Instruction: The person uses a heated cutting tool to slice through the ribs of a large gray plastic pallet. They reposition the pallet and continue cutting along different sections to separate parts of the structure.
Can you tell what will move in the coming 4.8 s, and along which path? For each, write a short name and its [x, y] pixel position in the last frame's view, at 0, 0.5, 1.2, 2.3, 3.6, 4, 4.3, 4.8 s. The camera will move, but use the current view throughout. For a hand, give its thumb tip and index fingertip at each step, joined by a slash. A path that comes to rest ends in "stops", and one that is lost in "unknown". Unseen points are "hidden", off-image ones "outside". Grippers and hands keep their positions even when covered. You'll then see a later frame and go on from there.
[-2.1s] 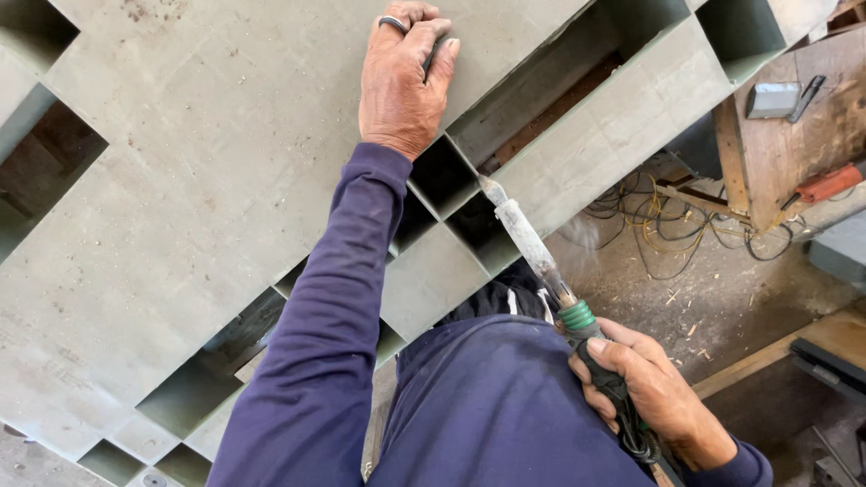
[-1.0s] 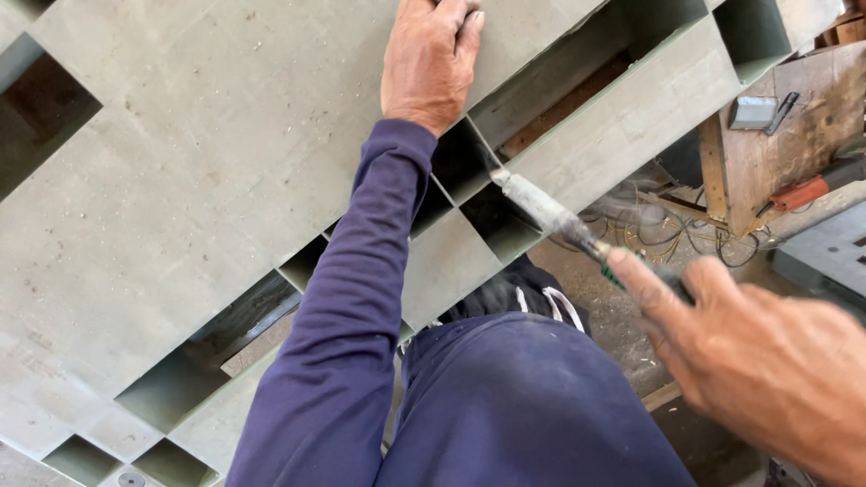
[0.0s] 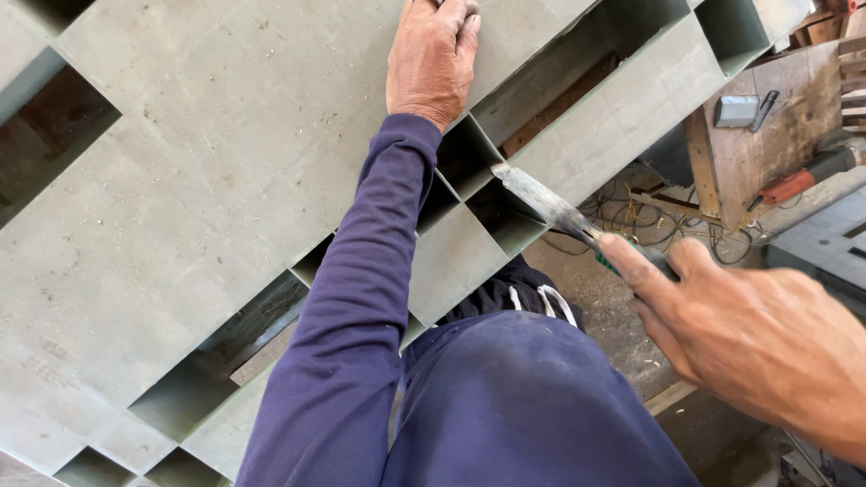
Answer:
heated cutting tool with green handle: [602, 246] [566, 306] [554, 294] [580, 287] [549, 295] [589, 285] [575, 289] [595, 258]
left hand: [476, 19]/[469, 18] [458, 21]/[453, 17] [445, 22]/[442, 17] [457, 10]/[443, 27] [455, 10]/[445, 12] [458, 22]/[454, 20] [462, 27]/[457, 24] [471, 26]/[466, 25]
right hand: [649, 318]/[627, 238] [609, 339]/[576, 302] [585, 325]/[557, 286] [592, 351]/[592, 285] [587, 322]/[551, 293] [603, 334]/[607, 277] [592, 355]/[590, 287] [632, 343]/[616, 267]

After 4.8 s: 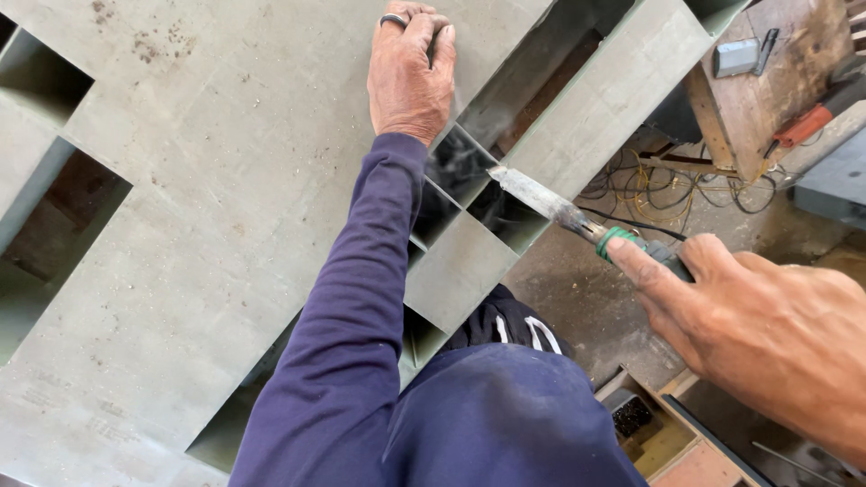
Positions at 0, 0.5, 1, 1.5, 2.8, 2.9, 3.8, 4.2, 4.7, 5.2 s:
heated cutting tool with green handle: [609, 241] [578, 297] [562, 286] [613, 288] [595, 289] [585, 286] [758, 104] outside outside outside
left hand: [448, 33]/[443, 33] [442, 24]/[436, 25] [426, 26]/[420, 26] [432, 22]/[425, 22] [443, 30]/[436, 32] [438, 29]/[431, 30] [384, 79]/[367, 61] [585, 54]/[543, 74] [618, 63]/[586, 105] [625, 175]/[595, 201]
right hand: [660, 321]/[632, 246] [604, 336]/[585, 294] [584, 324]/[560, 289] [633, 351]/[628, 280] [630, 325]/[608, 284] [615, 320]/[594, 282] [742, 166]/[710, 133] [802, 72]/[767, 61] [759, 46]/[714, 26] [717, 56]/[689, 38]

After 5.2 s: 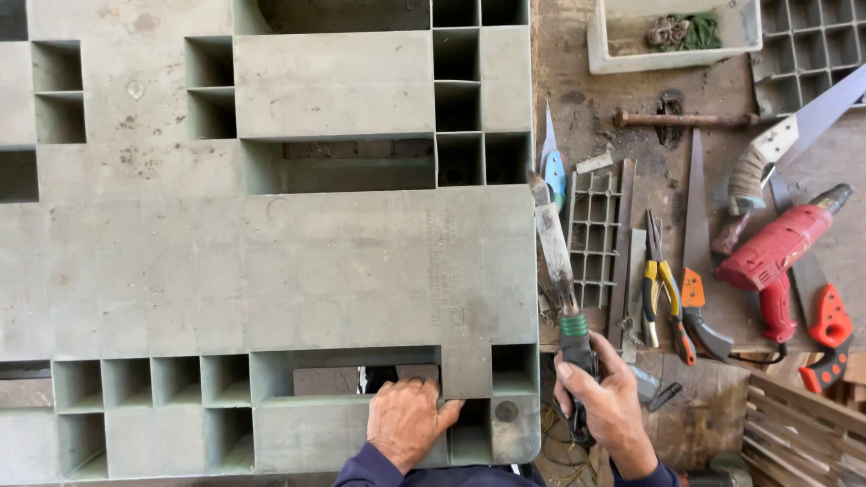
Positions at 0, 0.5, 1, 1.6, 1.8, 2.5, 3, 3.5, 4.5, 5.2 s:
large gray plastic pallet: [216, 210] [216, 210] [216, 210] [216, 210] [216, 210] [125, 335] [147, 318] [0, 301] outside [59, 239]
heated cutting tool with green handle: [571, 319] [673, 221] [672, 198] [676, 222] stops
left hand: [458, 402]/[426, 404] [493, 379]/[471, 340] [534, 314]/[516, 273] [530, 297]/[527, 269] [420, 349]/[410, 327] [275, 397]/[276, 376] [264, 384]/[271, 362] [217, 427]/[217, 401] outside [349, 219]/[341, 215]
right hand: [562, 367]/[564, 336] [642, 251]/[687, 224] [641, 221]/[688, 189] [550, 278]/[551, 255] [439, 357]/[428, 336] [364, 333]/[400, 351] [394, 323]/[437, 337] [361, 383]/[397, 398] [94, 354]/[147, 352] [329, 279]/[326, 254]

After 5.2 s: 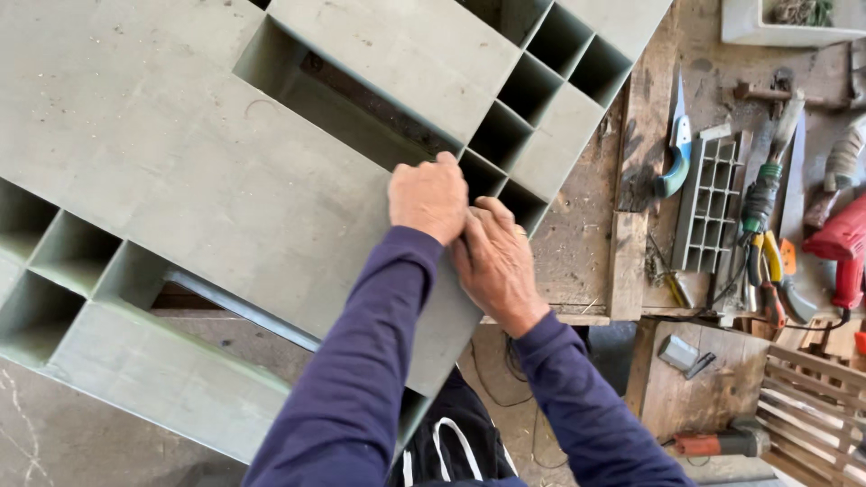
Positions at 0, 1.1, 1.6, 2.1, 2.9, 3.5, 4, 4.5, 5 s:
large gray plastic pallet: [244, 162] [316, 202] [344, 195] [341, 187] [354, 192] [359, 136] [373, 198] stops
heated cutting tool with green handle: [769, 176] [769, 176] [769, 176] [769, 176] [769, 176] [769, 176] [745, 173] [725, 177] [666, 315]
left hand: [460, 176]/[448, 172] [347, 309]/[340, 291] [448, 276]/[453, 266] [445, 275]/[443, 262] [455, 328]/[452, 302] [483, 313]/[483, 281] [654, 288]/[655, 250] [714, 262]/[706, 229] [581, 302]/[580, 280]
right hand: [452, 235]/[455, 209] [382, 370]/[373, 346] [507, 250]/[502, 239] [494, 250]/[488, 241] [515, 280]/[504, 266] [460, 294]/[466, 270] [723, 203]/[756, 189] [719, 187]/[730, 194] [685, 350]/[677, 324]

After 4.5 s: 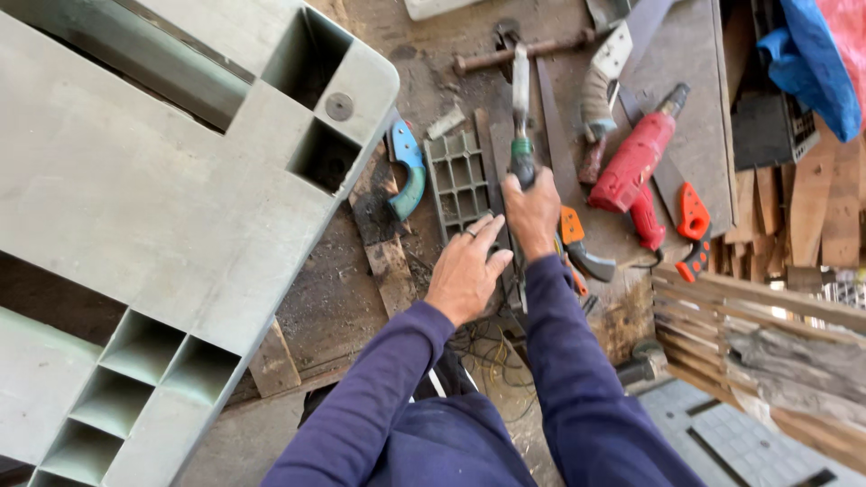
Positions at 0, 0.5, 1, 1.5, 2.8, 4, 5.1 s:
heated cutting tool with green handle: [521, 142] [496, 308] [510, 373] [516, 423] [442, 347] [447, 343] [458, 335]
left hand: [509, 251]/[499, 214] [343, 363]/[337, 341] [217, 408]/[206, 385] [229, 412]/[218, 387] [234, 397]/[221, 375] [235, 393]/[222, 375] [237, 390]/[227, 369]
right hand: [505, 163]/[527, 161] [498, 352]/[494, 323] [502, 420]/[494, 367] [507, 479]/[488, 401] [402, 371]/[413, 360] [408, 378]/[427, 360] [430, 363]/[433, 351]

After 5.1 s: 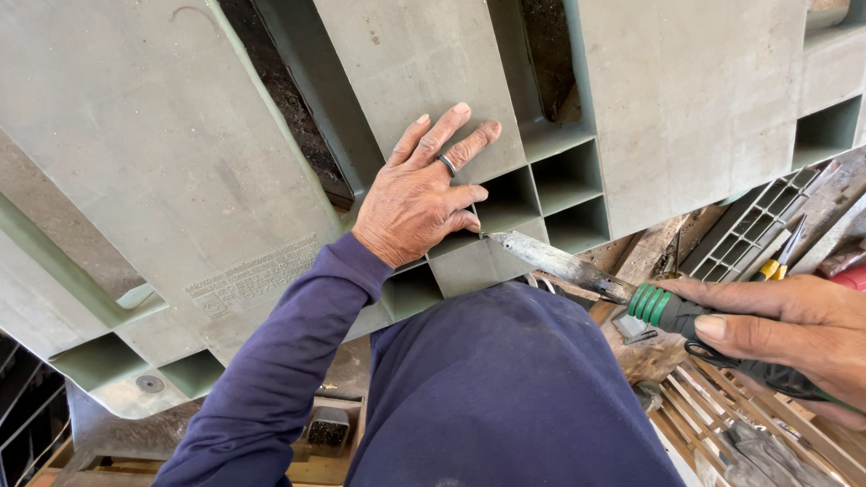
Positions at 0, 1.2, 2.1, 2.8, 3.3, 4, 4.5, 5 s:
heated cutting tool with green handle: [644, 302] [648, 291] [650, 276] [646, 286] [646, 283] [642, 282] [684, 278] [669, 256]
left hand: [478, 230]/[478, 207] [480, 223]/[480, 192] [480, 219]/[481, 187] [466, 152]/[489, 135] [463, 142]/[485, 132] [463, 142]/[483, 133] [467, 147]/[485, 138] [474, 153]/[490, 141]
right hand: [706, 327]/[666, 310] [690, 337]/[659, 269] [689, 320]/[660, 255] [695, 305]/[687, 331] [694, 295]/[692, 335] [690, 296]/[679, 320] [721, 336]/[712, 259] [766, 330]/[696, 243]

